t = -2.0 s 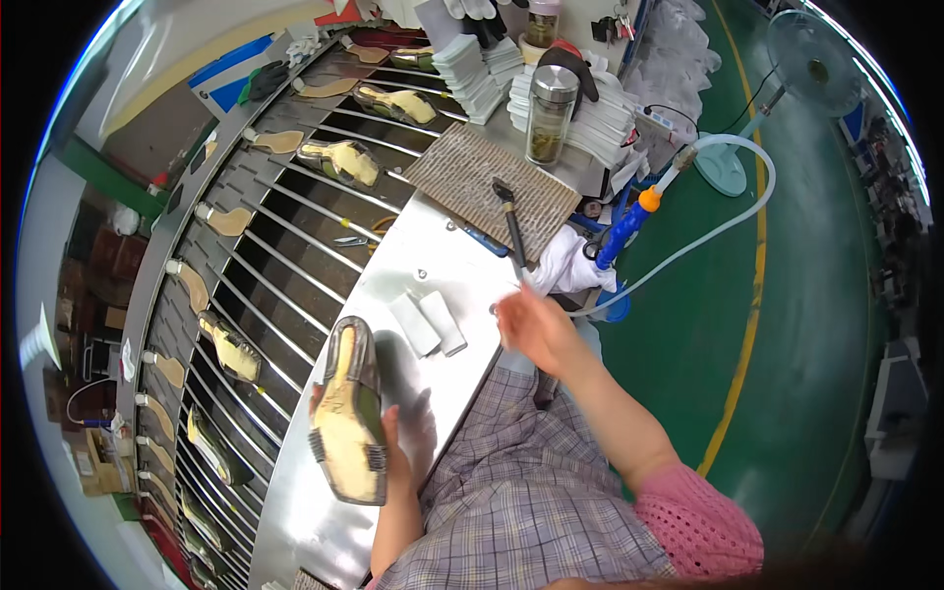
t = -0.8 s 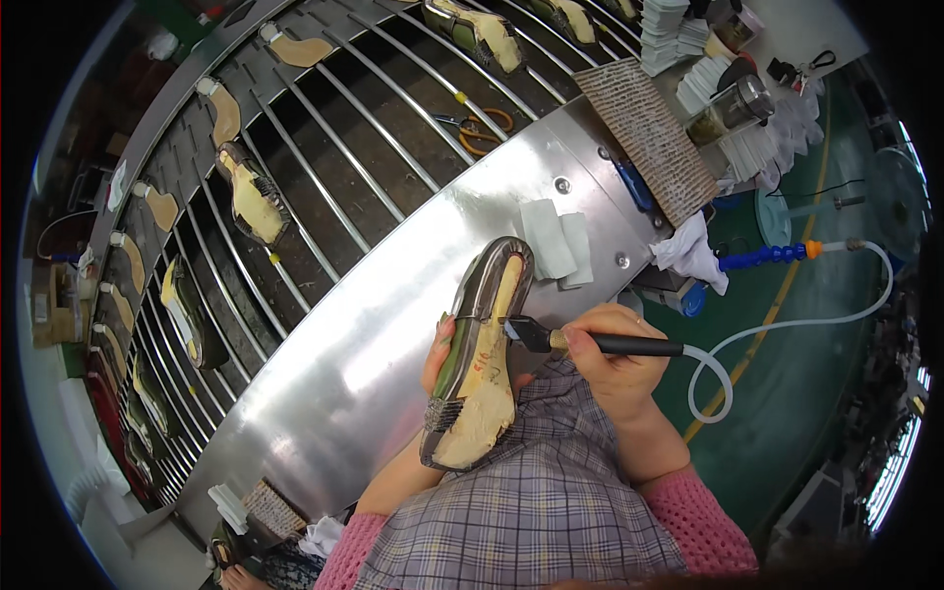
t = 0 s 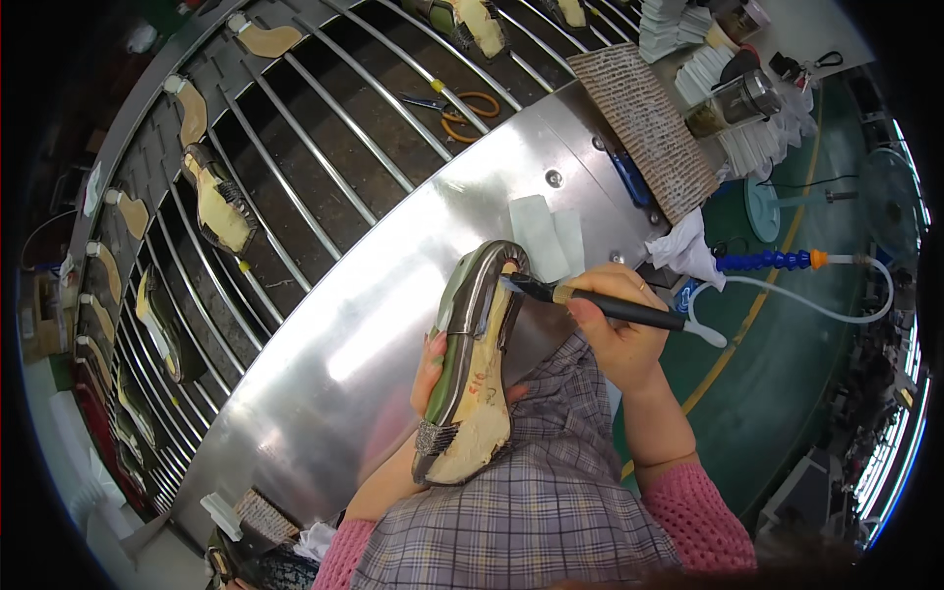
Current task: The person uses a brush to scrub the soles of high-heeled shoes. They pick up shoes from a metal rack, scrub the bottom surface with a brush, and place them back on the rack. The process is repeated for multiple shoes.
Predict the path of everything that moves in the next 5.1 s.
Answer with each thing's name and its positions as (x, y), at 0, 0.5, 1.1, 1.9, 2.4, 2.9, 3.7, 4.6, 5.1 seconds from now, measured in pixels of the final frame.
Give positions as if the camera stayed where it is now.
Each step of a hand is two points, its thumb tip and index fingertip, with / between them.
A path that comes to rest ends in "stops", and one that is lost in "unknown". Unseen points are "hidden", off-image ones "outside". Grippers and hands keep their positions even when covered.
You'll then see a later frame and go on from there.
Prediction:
green and silver shoe: (470, 364) (475, 360) (478, 358) (485, 356) (482, 355) (491, 347) (525, 329) (542, 311) (554, 297)
black brush with hose: (596, 302) (584, 314) (584, 317) (595, 332) (578, 360) (586, 433) (619, 449) (655, 396) (611, 477)
left hand: (520, 389)/(464, 336) (525, 385)/(468, 346) (523, 389)/(446, 351) (530, 385)/(452, 354) (509, 385)/(439, 346) (538, 367)/(464, 327) (558, 333)/(503, 270) (565, 310)/(516, 242) (579, 301)/(527, 229)
right hand: (559, 303)/(571, 286) (543, 318)/(563, 296) (547, 327)/(561, 308) (562, 337)/(570, 324) (552, 371)/(554, 356) (547, 450)/(565, 411) (580, 459)/(600, 420) (616, 399)/(649, 369) (583, 462)/(605, 441)

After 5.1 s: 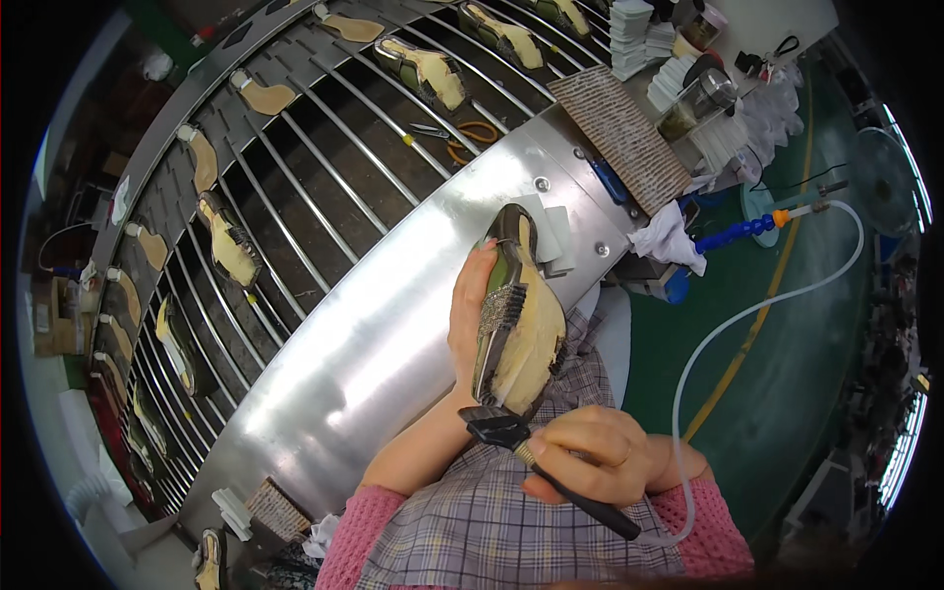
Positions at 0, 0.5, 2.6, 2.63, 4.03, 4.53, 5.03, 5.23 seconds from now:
green and silver shoe: (516, 313) (490, 308) (524, 314) (523, 314) (540, 268) stops
black brush with hose: (550, 472) (572, 400) (662, 325) (661, 332) (663, 346) (650, 330) stops
left hand: (544, 315)/(484, 253) (543, 324)/(472, 235) (504, 344)/(522, 304) (502, 342)/(521, 303) (520, 256)/(541, 260) (485, 232)/(526, 248) (488, 226)/(531, 242) (489, 225)/(530, 241)
right hand: (529, 459)/(539, 437) (537, 419)/(548, 386) (617, 327)/(631, 290) (618, 334)/(631, 297) (623, 351)/(649, 314) (610, 341)/(631, 302) (614, 351)/(626, 312) (611, 338)/(635, 300)

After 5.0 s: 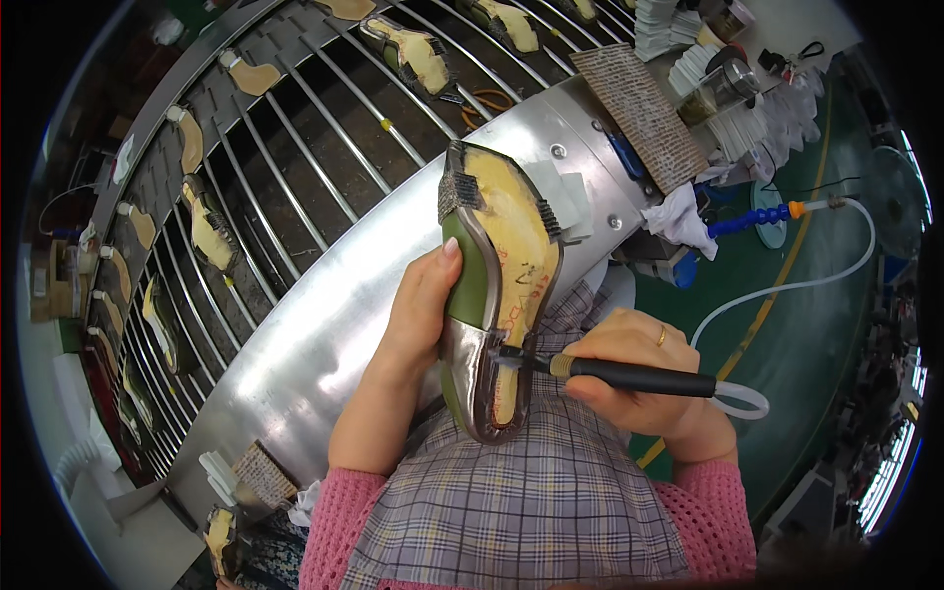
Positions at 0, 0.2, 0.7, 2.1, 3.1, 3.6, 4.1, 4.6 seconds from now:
green and silver shoe: (499, 291) (499, 289) (498, 282) (516, 298) (510, 268) (456, 240) (464, 229) (506, 227)
black brush with hose: (605, 372) (605, 373) (596, 418) (635, 254) (691, 246) (624, 143) (642, 139) (607, 213)
white rectangular pad: (550, 189) (550, 189) (550, 189) (550, 189) (550, 189) (550, 189) (550, 189) (531, 249)
left hand: (445, 238)/(497, 251) (447, 236)/(497, 250) (448, 216)/(502, 227) (509, 224)/(546, 231) (471, 216)/(512, 218) (399, 210)/(482, 204) (410, 198)/(486, 192) (451, 200)/(499, 185)
right hand: (556, 394)/(575, 354) (556, 379)/(585, 344) (553, 432)/(565, 392) (610, 266)/(617, 251) (667, 247)/(660, 231) (614, 129)/(601, 140) (635, 126)/(622, 137) (598, 208)/(585, 218)

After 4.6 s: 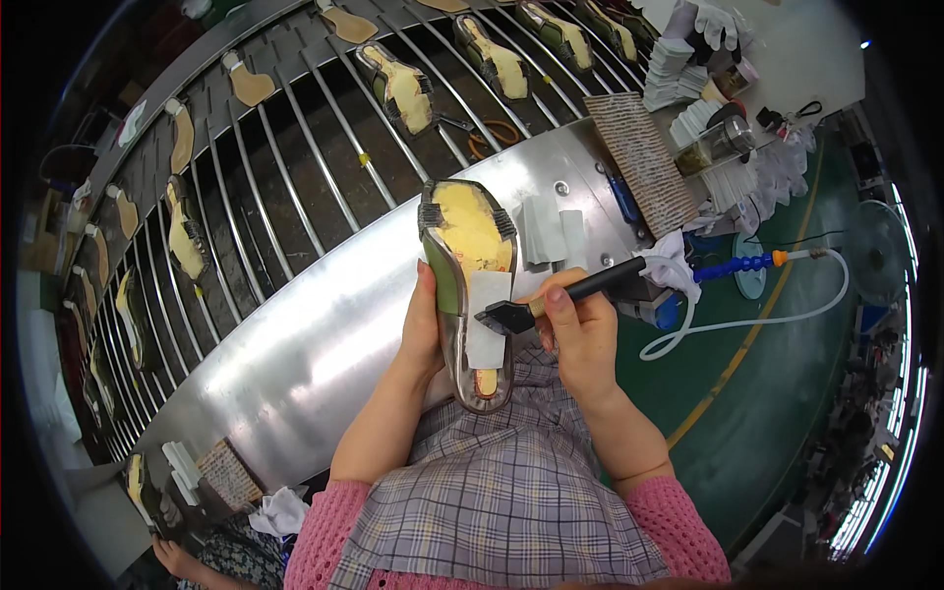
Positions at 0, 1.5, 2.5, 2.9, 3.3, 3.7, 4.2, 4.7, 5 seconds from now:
green and silver shoe: (470, 291) (288, 148) (293, 163) stops
black brush with hose: (561, 296) (646, 244) (659, 246) (641, 258) (596, 302) (575, 316) (597, 262) (592, 288) (598, 281)
green and silver shoe: (494, 58) (494, 58) (478, 25) (441, 204) (490, 300) (490, 310) (499, 312) (504, 308) (509, 305)
white rectangular pad: (488, 319) (300, 158) (303, 148) stops
left hand: (418, 262)/(467, 250) (232, 147)/(281, 124) (485, 43)/(473, 18) (443, 219)/(405, 167) (473, 299)/(496, 267) (469, 310)/(475, 279) (522, 338)/(477, 299) (528, 336)/(483, 291) (534, 333)/(481, 301)
right hand: (551, 292)/(539, 298) (631, 238)/(630, 239) (640, 241)/(645, 234) (619, 248)/(623, 246) (562, 301)/(576, 289) (541, 312)/(562, 297) (568, 260)/(587, 244) (564, 291)/(576, 270) (567, 287)/(580, 267)

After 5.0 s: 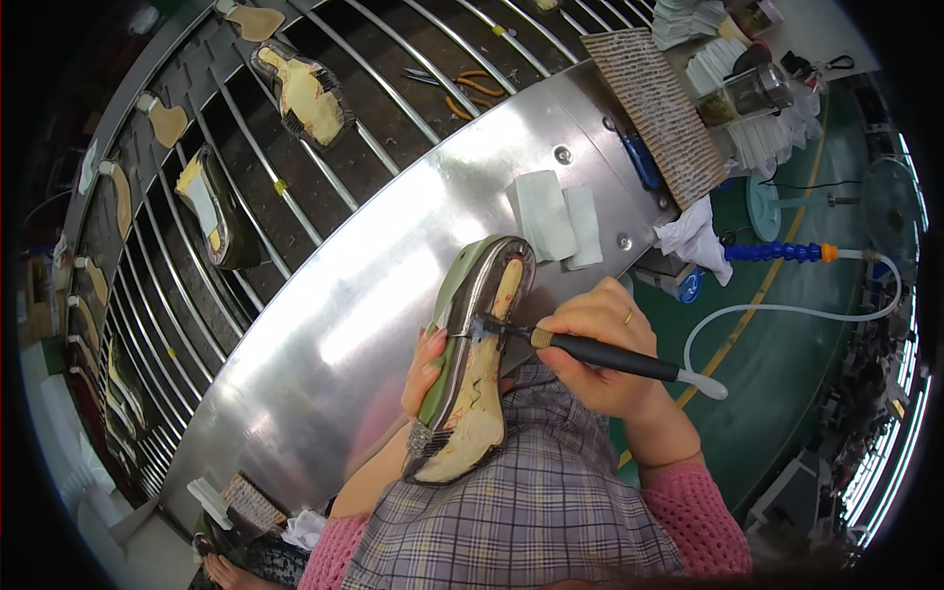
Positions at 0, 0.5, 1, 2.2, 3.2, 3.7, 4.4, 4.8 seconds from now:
black brush with hose: (578, 347) (592, 353) (588, 345) (632, 403) (627, 451) (615, 472) (651, 406) (736, 333)
green and silver shoe: (469, 361) (480, 359) (484, 356) (531, 353) (568, 349) (556, 335) (534, 335) (523, 263)
left hand: (510, 378)/(433, 362) (513, 374)/(441, 366) (511, 370)/(443, 356) (536, 336)/(483, 280) (549, 315)/(515, 254) (556, 308)/(500, 234) (568, 311)/(499, 206) (497, 291)/(480, 232)
right hand: (535, 355)/(551, 330) (546, 355)/(562, 341) (554, 357)/(560, 336) (579, 415)/(613, 379) (583, 452)/(614, 430) (580, 462)/(605, 444) (603, 425)/(625, 407) (701, 341)/(710, 315)

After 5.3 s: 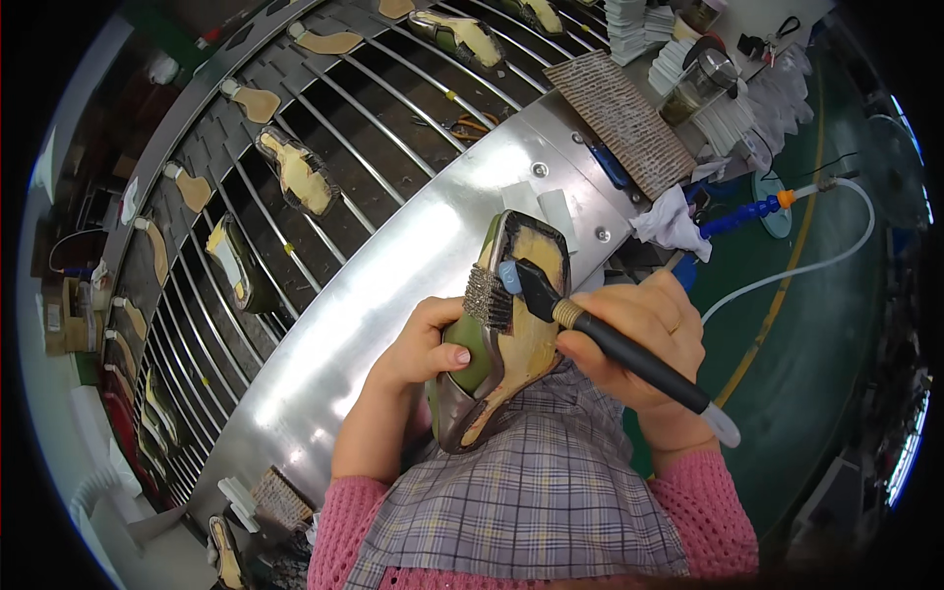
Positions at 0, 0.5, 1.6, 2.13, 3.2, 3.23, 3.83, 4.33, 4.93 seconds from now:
black brush with hose: (606, 336) (630, 345) (653, 335) (610, 365) (635, 315) (638, 315) (629, 372) (612, 313) (637, 244)
green and silver shoe: (499, 330) (507, 335) (521, 311) (514, 277) (529, 278) (529, 278) (528, 273) (551, 296) (548, 306)
left hand: (466, 358)/(496, 319) (471, 377)/(497, 325) (498, 336)/(518, 302) (480, 250)/(514, 255) (480, 233)/(519, 246) (481, 233)/(521, 249) (477, 222)/(522, 234) (526, 242)/(561, 251) (532, 245)/(565, 250)
right hand: (548, 350)/(585, 306) (582, 359)/(603, 320) (604, 357)/(623, 310) (569, 359)/(592, 327) (589, 341)/(608, 304) (591, 336)/(610, 299) (588, 391)/(597, 355) (592, 353)/(599, 336) (619, 259)/(617, 244)

